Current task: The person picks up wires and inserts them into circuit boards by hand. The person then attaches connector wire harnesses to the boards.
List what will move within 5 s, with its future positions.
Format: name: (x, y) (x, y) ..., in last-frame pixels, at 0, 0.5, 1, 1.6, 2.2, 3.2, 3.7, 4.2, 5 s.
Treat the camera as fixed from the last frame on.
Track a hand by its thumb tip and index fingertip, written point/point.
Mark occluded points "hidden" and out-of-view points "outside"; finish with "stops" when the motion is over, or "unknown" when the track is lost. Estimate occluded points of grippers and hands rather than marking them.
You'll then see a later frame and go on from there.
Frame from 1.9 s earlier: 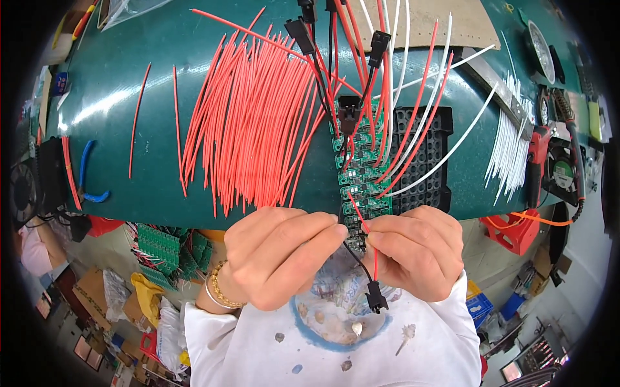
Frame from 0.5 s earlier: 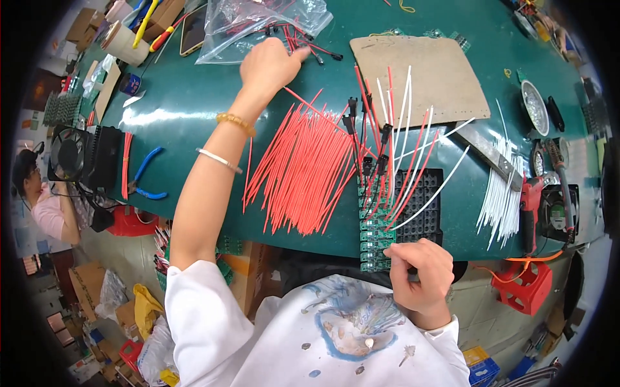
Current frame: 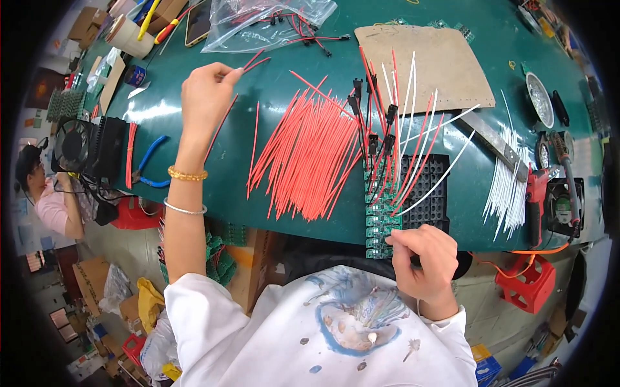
red and black connector harness: (240, 71) (231, 201) (383, 305) (380, 298) (380, 290) (368, 205) (344, 194) stops
red and black connector harness: (242, 67) (242, 83) stops
small bunch of red wires: hidden hidden hidden hidden hidden hidden (274, 149) (260, 142) (200, 127)
small bunch of white wires: hidden hidden hidden hidden hidden hidden (510, 181) (511, 178) (531, 224)
left hand: (238, 71)/(231, 75) (225, 192)/(218, 179) (363, 282)/(371, 263) (343, 260)/(358, 240) (344, 253)/(360, 237) (362, 225)/(357, 217) (283, 141)/(266, 134) (272, 130)/(261, 136) (201, 131)/(200, 124)

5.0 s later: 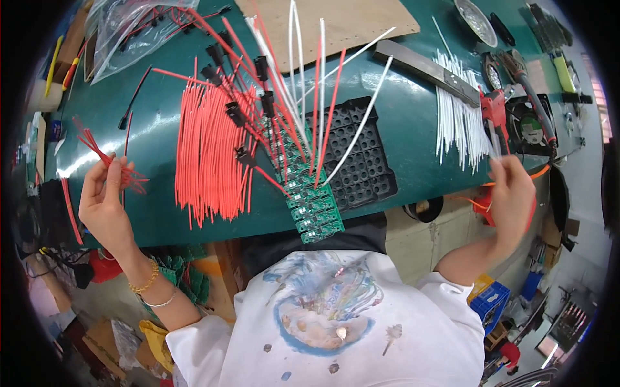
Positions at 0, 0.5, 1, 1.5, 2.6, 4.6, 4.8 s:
small bunch of red wires: (109, 162) (111, 180) (109, 215) (204, 227) (336, 200) (347, 181) (345, 181)
small bunch of white wires: (497, 150) (513, 166) (503, 155) (455, 160) (418, 215) (409, 224) (408, 224)
left hand: (111, 165)/(109, 158) (121, 175)/(115, 169) (141, 206)/(135, 195) (232, 220)/(228, 209) (303, 214)/(294, 199) (313, 219)/(304, 211) (310, 222)/(302, 212)
right hand: (494, 161)/(494, 165) (512, 160)/(508, 148) (472, 147)/(475, 140) (427, 158)/(425, 159) (341, 197)/(345, 188) (344, 211)/(351, 197) (343, 213)/(350, 198)

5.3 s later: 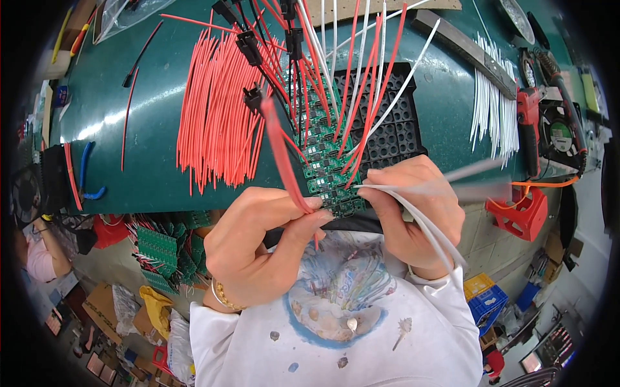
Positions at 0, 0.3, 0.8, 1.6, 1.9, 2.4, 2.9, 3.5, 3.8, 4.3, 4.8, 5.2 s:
red and black connector harness: (141, 52) (141, 52) (141, 52) (141, 52) (141, 52) (141, 52) (141, 52) (141, 52) (146, 54) (116, 208) (282, 296) (311, 270)
small bunch of red wires: (289, 174) (332, 210) (358, 235) (350, 190) (346, 168) (350, 163) (354, 158) (349, 128) stops
small bunch of white wires: (428, 201) (460, 233) (452, 215) (449, 219) (446, 232) (442, 229) (495, 125) hidden hidden hidden hidden hidden
left hand: (317, 213)/(306, 204) (324, 220)/(319, 204) (327, 220)/(327, 200) (333, 212)/(325, 202) (339, 209)/(327, 200) unknown
right hand: (372, 188)/(377, 174) (390, 192)/(409, 185) (372, 205)/(391, 188) (379, 202)/(391, 190) (370, 204)/(387, 193) (369, 200)/(383, 192) (482, 142)/(497, 126) (391, 181)/(395, 158) (405, 177)/(410, 161) (357, 266)/(346, 272) (311, 270)/(295, 255) (337, 249)/(328, 224)

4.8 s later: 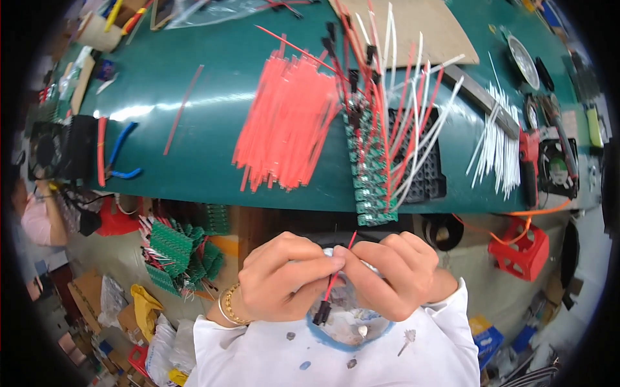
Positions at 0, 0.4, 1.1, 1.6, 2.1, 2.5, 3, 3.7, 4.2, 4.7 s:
red and black connector harness: (333, 277) (358, 260) (360, 252) (366, 235) (352, 158) (338, 159) (353, 162) hidden hidden hidden
red and black connector harness: hidden hidden hidden hidden hidden hidden hidden (289, 9) (210, 76) (223, 83)
red and black connector harness: hidden hidden hidden hidden hidden hidden hidden (283, 10) (217, 71) (209, 82)
left hand: (326, 272)/(337, 258) (333, 257)/(349, 242) (334, 250)/(349, 234) (353, 230)/(359, 212) (356, 191)/(348, 189) (357, 184)/(344, 190) (355, 188)/(344, 190) (271, 11)/(266, 7) (196, 84)/(199, 90) (194, 104)/(193, 93)
right hand: (348, 266)/(343, 246) (370, 251)/(370, 225) (373, 242)/(372, 214) (379, 236)/(378, 203) (408, 213)/(420, 200) (398, 211)/(409, 199) (397, 208)/(405, 194) (418, 207)/(424, 196) (441, 212)/(441, 202) (415, 227)/(416, 217)

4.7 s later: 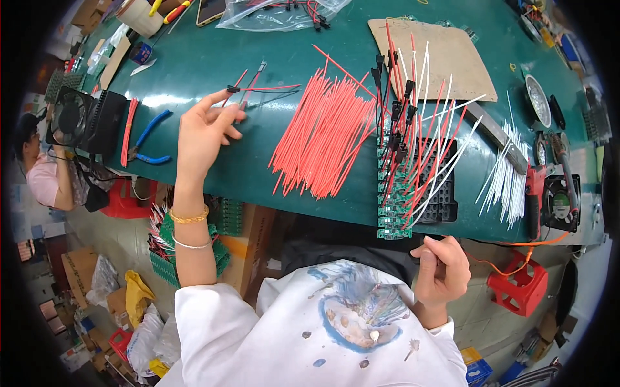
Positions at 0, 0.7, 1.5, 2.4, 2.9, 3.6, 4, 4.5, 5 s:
red and black connector harness: (262, 89) (216, 71) (396, 286) (400, 259) (399, 246) (416, 191) stops
red and black connector harness: (249, 85) (217, 95) (217, 95) (217, 95) (217, 95) (219, 84) (206, 83) (382, 284) (372, 304)
left hand: (232, 104)/(230, 93) (202, 70)/(203, 59) (364, 277)/(376, 259) (362, 254)/(371, 240) (366, 243)/(375, 231) (226, 82)/(218, 73) (207, 81)/(205, 70) (372, 281)/(378, 267) (360, 291)/(377, 276)
right hand: (425, 247)/(428, 237) (424, 245)/(427, 236) (380, 284)/(376, 268) (393, 263)/(402, 242) (396, 251)/(403, 228) (414, 239)/(422, 230) (414, 242)/(419, 233) (368, 280)/(371, 268) (375, 280)/(380, 269)

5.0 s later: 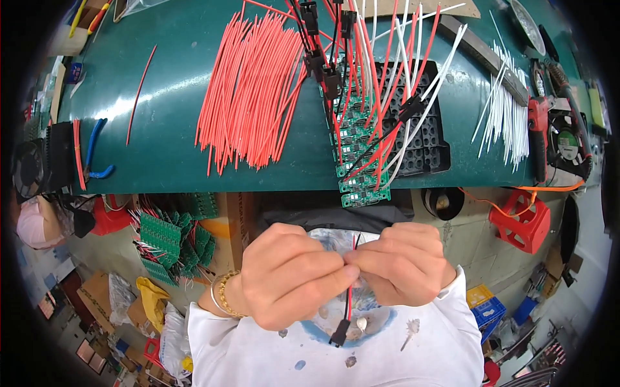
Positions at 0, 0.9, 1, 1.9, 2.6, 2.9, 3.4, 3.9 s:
red and black connector harness: (349, 295) (351, 268) (352, 263) (343, 216) (338, 180) (345, 164) stops
brown cardboard sheet: (407, 7) (407, 7) (407, 7) (407, 7) (407, 7) (407, 7) outside outside
left hand: (336, 275)/(350, 259) (332, 265)/(333, 248) (333, 260)/(333, 241) (343, 222)/(341, 208) (326, 190)/(318, 190) (301, 170)/(298, 170) (305, 166)/(302, 166) (295, 131)/(295, 106)
right hand: (355, 256)/(355, 246) (369, 250)/(364, 223) (369, 248)/(366, 220) (380, 221)/(382, 203) (476, 40)/(457, 45) (434, 18)/(414, 26) outside/(416, 9) (506, 7)/(500, 14)

